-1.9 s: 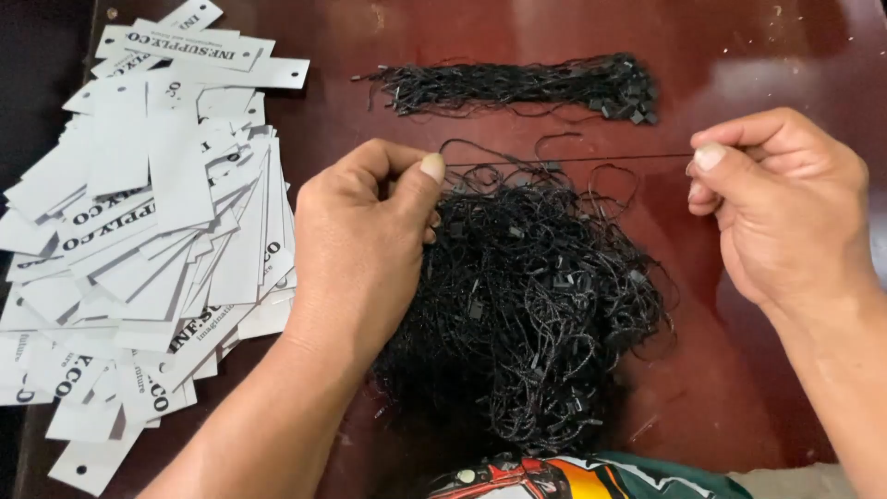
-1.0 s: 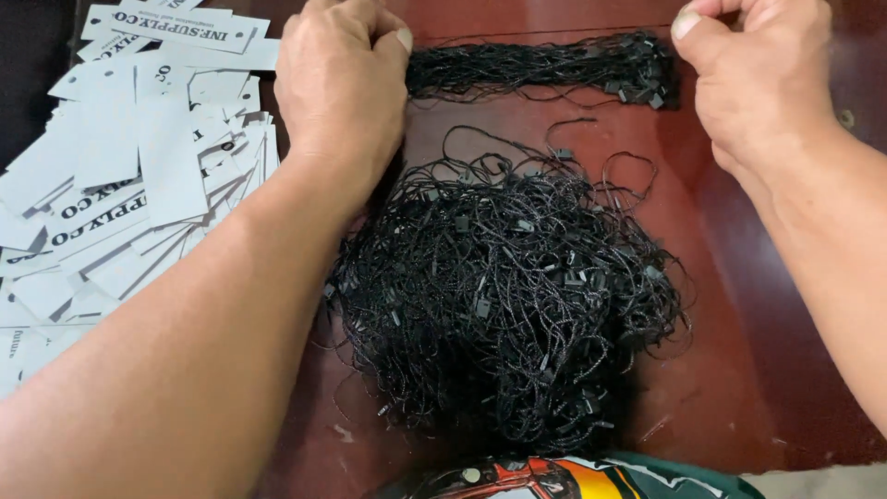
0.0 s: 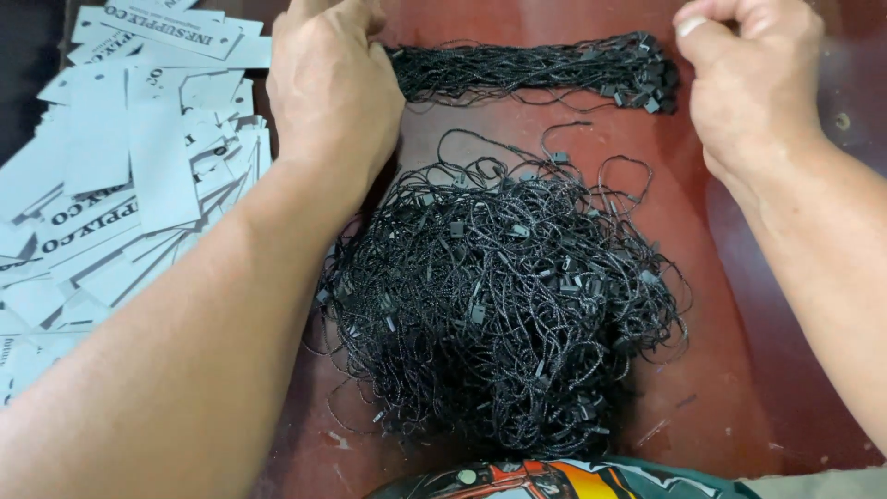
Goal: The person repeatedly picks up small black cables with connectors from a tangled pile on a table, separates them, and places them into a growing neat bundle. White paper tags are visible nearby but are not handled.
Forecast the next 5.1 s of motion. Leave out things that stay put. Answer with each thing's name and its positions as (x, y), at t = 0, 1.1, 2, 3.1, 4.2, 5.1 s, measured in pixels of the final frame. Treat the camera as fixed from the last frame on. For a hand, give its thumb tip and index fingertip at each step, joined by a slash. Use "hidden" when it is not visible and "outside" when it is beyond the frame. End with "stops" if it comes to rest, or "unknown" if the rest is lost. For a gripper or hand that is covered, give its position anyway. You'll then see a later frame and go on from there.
black cable with connector: hidden (640, 260) (653, 246) (659, 244) (646, 247) (751, 220)
left hand: (363, 48)/(379, 29) (528, 266)/(532, 250) (531, 267)/(534, 250) (526, 266)/(528, 252) stops
right hand: (690, 33)/(671, 25) (670, 270)/(661, 255) (683, 257)/(676, 241) (691, 256)/(682, 237) (668, 262)/(662, 251) (878, 182)/(848, 180)

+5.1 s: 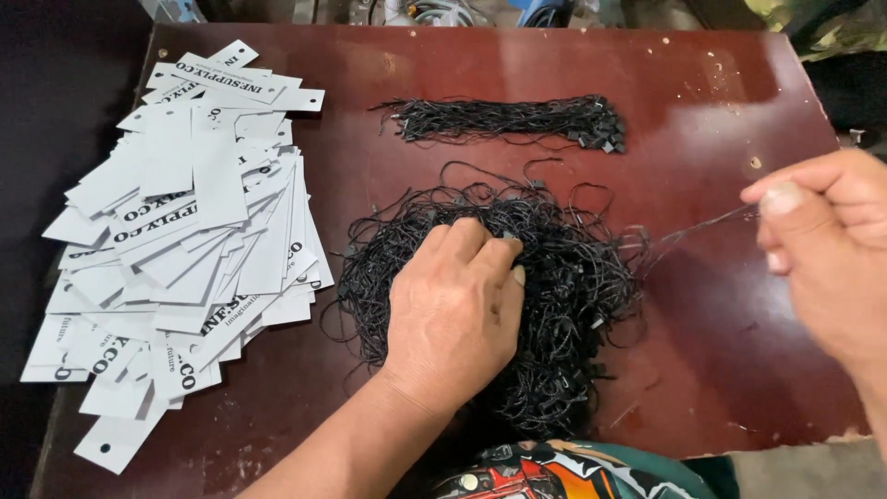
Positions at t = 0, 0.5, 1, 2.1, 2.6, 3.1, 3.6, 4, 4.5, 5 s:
black cable with connector: (689, 230) hidden hidden (607, 246) (527, 240) (642, 161) (554, 195) (522, 201) (529, 155) (539, 96)
left hand: (513, 263)/(512, 251) (541, 273)/(517, 248) (624, 265)/(581, 193) (574, 283)/(578, 298) (497, 278)/(505, 293) (570, 298)/(569, 322) (402, 245)/(412, 259) (376, 223)/(383, 229) (409, 147)/(418, 147) (424, 99)/(431, 106)

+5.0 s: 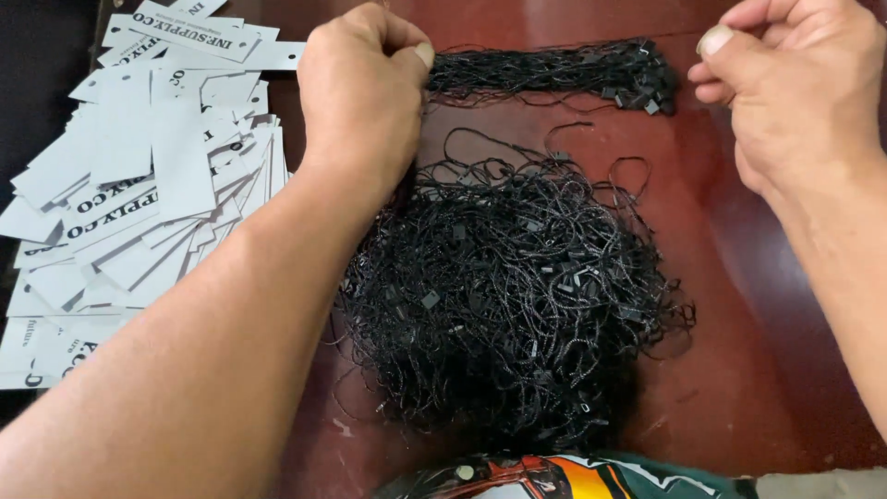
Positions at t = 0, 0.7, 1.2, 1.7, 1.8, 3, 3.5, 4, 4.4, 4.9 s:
black cable with connector: (565, 42) (549, 52) hidden hidden hidden hidden hidden hidden hidden hidden
neat bundle of black cables: (534, 72) (534, 72) (534, 72) (531, 61) (524, 67) (531, 66) (528, 55) (523, 46) (534, 33) outside
left hand: (421, 51)/(429, 60) (420, 46)/(417, 65) (440, 1)/(398, 29) (553, 80)/(513, 18) (520, 103)/(479, 69) (448, 67)/(437, 74) (429, 64)/(414, 62) (420, 64)/(409, 60) (435, 56)/(415, 67) (442, 42)/(416, 44)
right hand: (704, 36)/(728, 26) (687, 58)/(705, 70) unknown

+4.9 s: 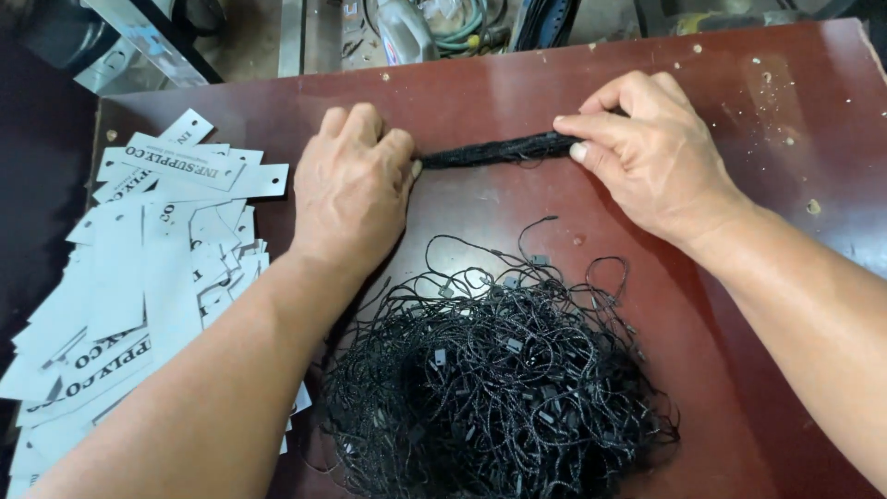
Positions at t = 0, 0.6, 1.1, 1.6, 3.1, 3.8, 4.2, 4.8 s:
neat bundle of black cables: (488, 151) (481, 131) (482, 138) (481, 143) (488, 184) (487, 186) (491, 198) (491, 198)
left hand: (416, 157)/(391, 159) (410, 143)/(386, 144) (401, 142)/(382, 142) (404, 150)/(381, 149) (393, 179)/(379, 189) (403, 194)/(387, 169) (312, 227)/(287, 146) (483, 401)/(457, 372)
right hand: (575, 145)/(561, 125) (570, 126)/(553, 103) (571, 129)/(556, 110) (574, 136)/(559, 111) (584, 179)/(571, 164) (584, 188)/(574, 148) (717, 166)/(715, 122) (614, 370)/(603, 347)

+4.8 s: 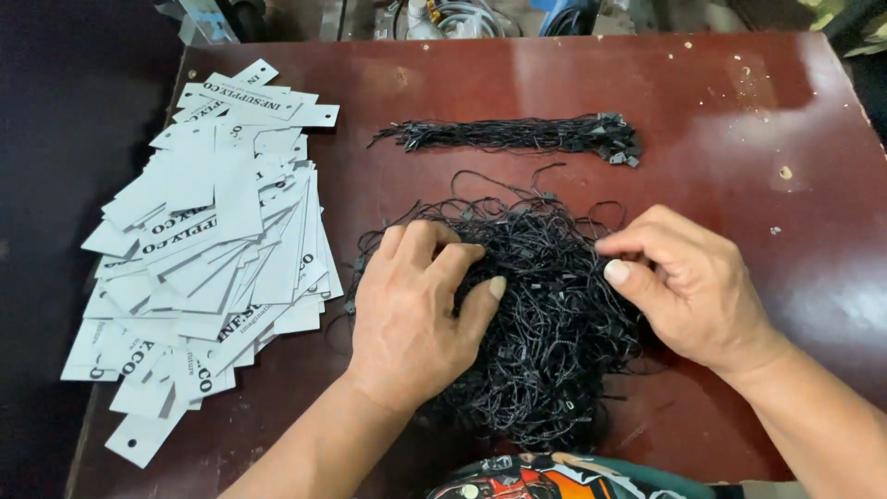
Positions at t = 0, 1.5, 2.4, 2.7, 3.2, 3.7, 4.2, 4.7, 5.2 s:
black cable with connector: hidden hidden hidden hidden hidden (630, 292) (643, 276) (609, 256) (656, 262)
left hand: (499, 276)/(478, 253) (516, 297)/(500, 253) (484, 250)/(489, 205) (493, 259)/(504, 208) (498, 298)/(483, 289) (564, 315)/(538, 259) (563, 315)/(535, 261) (564, 343)/(553, 236) (563, 285)/(551, 233)
right hand: (611, 266)/(602, 256) (554, 223)/(547, 216) (596, 291)/(574, 238) (614, 253)/(606, 244) (663, 289)/(641, 261) (642, 296)/(647, 298) (671, 281)/(666, 271) (630, 258)/(622, 254) (687, 248)/(694, 236)

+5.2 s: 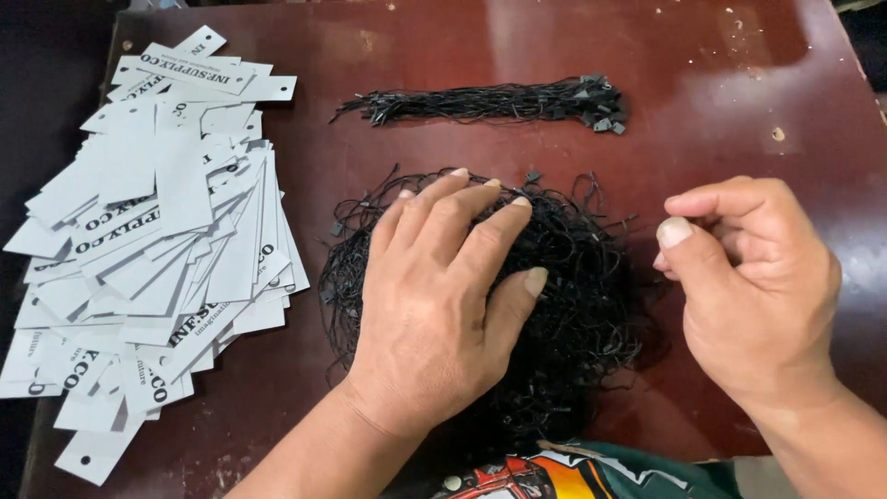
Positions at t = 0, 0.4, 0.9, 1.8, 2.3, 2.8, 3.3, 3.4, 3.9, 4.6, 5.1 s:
black cable with connector: (640, 238) (596, 264) (589, 273) (668, 226) (630, 183) (553, 147) (503, 89) (506, 87) (495, 83) (498, 72) (466, 63)
left hand: (539, 270)/(525, 212) (550, 287)/(541, 237) (547, 283)/(539, 236) (661, 291)/(667, 250) (574, 243)/(591, 257) (420, 192)/(428, 192) (381, 100)/(361, 112) (380, 96)/(363, 109) (376, 89)/(369, 97) (364, 80)/(373, 84) (442, 183)/(445, 172)
right hand: (673, 223)/(681, 209) (605, 268)/(605, 258) (602, 265)/(606, 254) (669, 205)/(677, 182) (700, 113)/(705, 107) (681, 117)/(692, 112) (627, 87)/(634, 86) (629, 85)/(631, 85) (620, 80)/(614, 77) (634, 63)/(620, 58) (685, 192)/(676, 169)

